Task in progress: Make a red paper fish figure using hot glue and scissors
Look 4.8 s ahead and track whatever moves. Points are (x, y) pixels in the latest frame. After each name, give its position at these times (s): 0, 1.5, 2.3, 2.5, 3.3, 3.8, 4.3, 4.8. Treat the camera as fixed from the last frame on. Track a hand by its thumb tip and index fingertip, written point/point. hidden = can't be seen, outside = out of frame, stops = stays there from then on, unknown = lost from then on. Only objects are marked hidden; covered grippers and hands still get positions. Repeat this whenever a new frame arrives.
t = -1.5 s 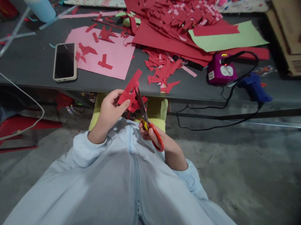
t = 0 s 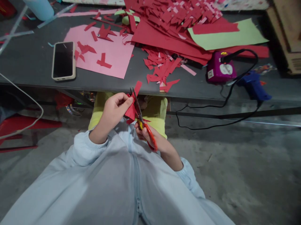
red woven paper fish: (131, 108) (131, 108) (131, 108) (131, 108) (126, 103) (126, 104) (126, 106) (129, 108)
left hand: (136, 97)/(129, 106) (132, 99)/(128, 107) (132, 100)/(129, 108) (133, 100)/(130, 108) (123, 91)/(121, 95) (133, 98)/(126, 90) (133, 97)/(129, 99) (137, 101)/(131, 102)

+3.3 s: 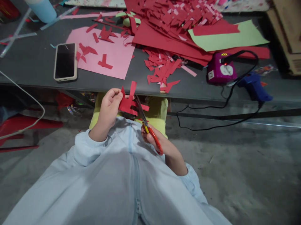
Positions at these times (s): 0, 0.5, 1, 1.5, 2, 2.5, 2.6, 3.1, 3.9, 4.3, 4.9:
red woven paper fish: (127, 104) (127, 105) (127, 106) (130, 109) (131, 111) (131, 110) (131, 110) (130, 111) (131, 113) (133, 114) (133, 114)
left hand: (124, 92)/(122, 95) (134, 98)/(126, 91) (134, 98)/(129, 99) (138, 101)/(132, 103) (138, 103)/(132, 105) (137, 102)/(133, 105) (137, 102)/(133, 105) (136, 103)/(131, 107) (136, 106)/(132, 109) (139, 107)/(135, 110) (140, 108)/(135, 111)

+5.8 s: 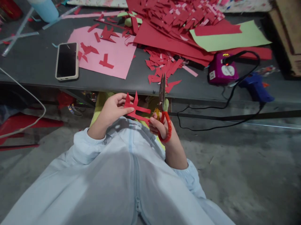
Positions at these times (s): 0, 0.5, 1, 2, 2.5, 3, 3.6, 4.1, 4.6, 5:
scissors with red and yellow handles: (161, 109) (166, 101) (170, 99) (161, 111) (146, 123) (143, 121) stops
red woven paper fish: (131, 109) (143, 113) (141, 116) (127, 106) (127, 105) (132, 108) (134, 110) stops
left hand: (136, 110)/(133, 101) (143, 120)/(142, 124) (124, 108)/(137, 103) (129, 95)/(125, 99) (129, 95)/(124, 99) (134, 99)/(130, 102) (136, 99)/(133, 103) stops
right hand: (148, 118)/(155, 120) (149, 111)/(151, 116) (146, 113)/(153, 112) (155, 115)/(154, 119) (142, 128)/(145, 134) (141, 125)/(140, 131) (141, 124)/(139, 131) (140, 124)/(139, 132) (141, 124)/(139, 133) (141, 124)/(138, 135)

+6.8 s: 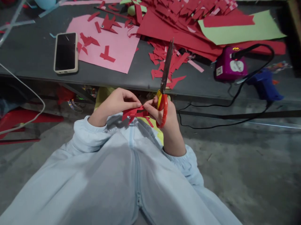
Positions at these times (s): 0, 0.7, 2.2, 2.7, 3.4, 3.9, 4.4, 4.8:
scissors with red and yellow handles: (163, 88) (180, 85) (165, 87) (169, 85) stops
red woven paper fish: (134, 112) (133, 100) (132, 94) (133, 95) (133, 95) (132, 95) (138, 99) (137, 100)
left hand: (143, 105)/(141, 107) (141, 97)/(134, 103) (137, 92)/(131, 97) (141, 98)/(136, 96) (139, 100)/(134, 97) (139, 96)/(134, 98) (146, 101)/(139, 101) (147, 104)/(139, 105)
right hand: (142, 104)/(154, 103) (153, 96)/(166, 97) (138, 105)/(153, 103) (141, 101)/(156, 101) (141, 101)/(156, 100) (143, 102)/(158, 102) stops

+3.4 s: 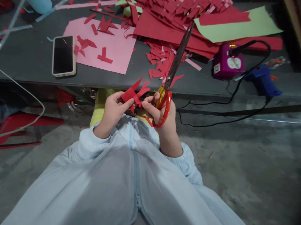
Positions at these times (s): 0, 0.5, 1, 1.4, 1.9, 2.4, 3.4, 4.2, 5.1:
scissors with red and yellow handles: (167, 84) (168, 86) (170, 86) (168, 86) (174, 84) (162, 88) (178, 85) (183, 86) (153, 98)
red woven paper fish: (131, 96) (130, 96) (136, 99) (135, 101) (136, 102) (133, 101) (137, 106) (119, 88) (118, 72)
left hand: (138, 100)/(132, 98) (137, 97)/(132, 98) (144, 102)/(138, 101) (145, 104)/(138, 106) (140, 96)/(138, 108) (143, 100)/(138, 105) (140, 108)/(137, 107) (128, 88)/(121, 86) (124, 69)/(120, 71)
right hand: (140, 102)/(155, 100) (142, 103)/(156, 102) (140, 102)/(158, 101) (142, 101)/(157, 101) (145, 99)/(160, 100) (139, 105)/(153, 102) (146, 103)/(163, 101) (153, 102)/(167, 101) (146, 107)/(146, 110)

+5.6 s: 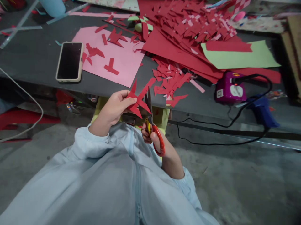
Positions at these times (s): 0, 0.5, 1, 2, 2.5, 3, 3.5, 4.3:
red woven paper fish: (135, 102) (140, 109) (140, 109) (138, 111) (137, 113) (137, 113) (137, 113) (138, 117)
left hand: (139, 101)/(136, 99) (143, 108)/(141, 106) (143, 108)/(140, 106) (146, 109)/(140, 109) (144, 106)/(136, 109) (144, 106)/(137, 109) (144, 106)/(137, 110) (146, 110)/(138, 113)
right hand: (149, 133)/(142, 130) (149, 130)/(142, 131) (150, 130)/(142, 131) (148, 128)/(141, 133) (146, 130)/(140, 135) (145, 130)/(141, 136) (146, 130)/(140, 137) (148, 130)/(143, 135)

